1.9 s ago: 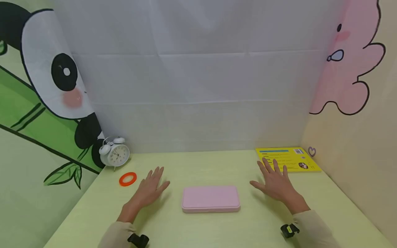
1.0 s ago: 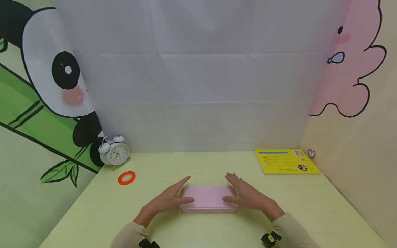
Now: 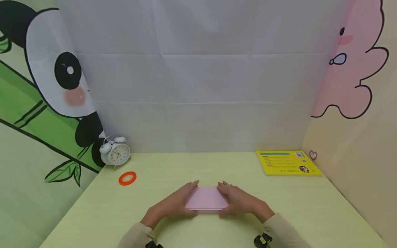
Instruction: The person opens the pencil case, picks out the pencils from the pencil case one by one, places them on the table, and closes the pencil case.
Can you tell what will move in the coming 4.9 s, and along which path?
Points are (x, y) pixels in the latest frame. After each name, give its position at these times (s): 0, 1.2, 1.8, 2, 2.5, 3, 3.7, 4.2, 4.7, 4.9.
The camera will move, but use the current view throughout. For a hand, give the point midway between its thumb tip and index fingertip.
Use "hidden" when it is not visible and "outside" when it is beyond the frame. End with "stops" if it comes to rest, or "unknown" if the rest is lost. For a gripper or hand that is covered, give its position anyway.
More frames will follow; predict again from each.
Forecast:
left hand: (193, 195) (190, 201) (189, 200) (188, 199) (186, 197) (182, 188) (183, 190) (184, 193) stops
right hand: (212, 199) (212, 199) (212, 196) (212, 195) (219, 191) (224, 175) (222, 180) (223, 191) stops

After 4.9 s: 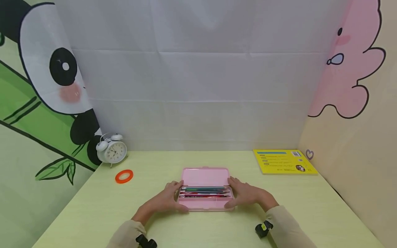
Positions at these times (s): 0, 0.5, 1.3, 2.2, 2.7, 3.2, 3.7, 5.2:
red patterned pencil: hidden hidden hidden (206, 194) (206, 194) (207, 193) (211, 192) (261, 189)
right hand: (220, 190) (220, 188) (211, 194) (212, 193) (212, 192) (211, 192) (214, 191) (260, 191)

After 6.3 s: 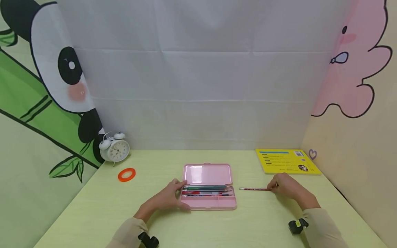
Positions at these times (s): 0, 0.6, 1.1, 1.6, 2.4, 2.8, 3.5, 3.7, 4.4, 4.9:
red patterned pencil: (263, 189) (263, 179) stops
teal pencil: hidden hidden hidden hidden hidden (205, 185) (205, 184) (205, 185) (210, 181) (243, 176)
right hand: (263, 190) (247, 185) (216, 183) (207, 184) (205, 185) (204, 184) (199, 186) (200, 186) (205, 182) (238, 178)

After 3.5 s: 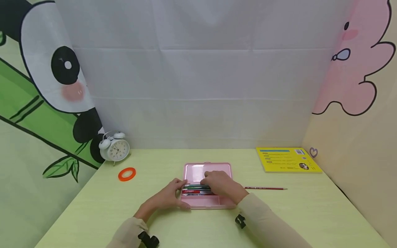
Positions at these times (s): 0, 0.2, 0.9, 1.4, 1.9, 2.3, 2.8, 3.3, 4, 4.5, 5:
teal pencil: (205, 185) (206, 185) (211, 184) (248, 182) (267, 186) (266, 189) (265, 192) (265, 195) (265, 195) (264, 192) (277, 194)
right hand: (200, 186) (200, 185) (205, 182) (238, 178) (255, 181) (256, 186) (258, 189) (259, 191) (258, 189) (258, 189) (252, 185)

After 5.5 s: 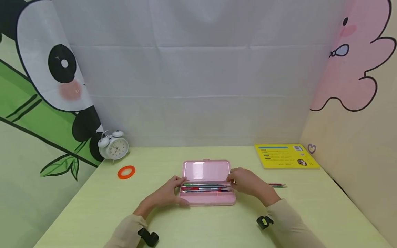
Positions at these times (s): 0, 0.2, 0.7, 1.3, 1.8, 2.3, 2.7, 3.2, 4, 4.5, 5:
dark navy pencil: hidden hidden hidden hidden (204, 185) (205, 182) (212, 179) (234, 180) (263, 176) (263, 185) (266, 190)
right hand: (223, 184) (214, 185) (203, 185) (199, 186) (197, 186) (197, 183) (205, 180) (225, 180) (255, 177) (258, 186) (260, 189)

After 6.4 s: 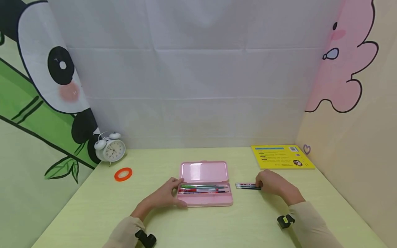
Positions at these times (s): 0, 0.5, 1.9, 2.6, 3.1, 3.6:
right hand: (253, 188) (252, 188) (248, 179) (249, 182) (250, 183) (243, 179)

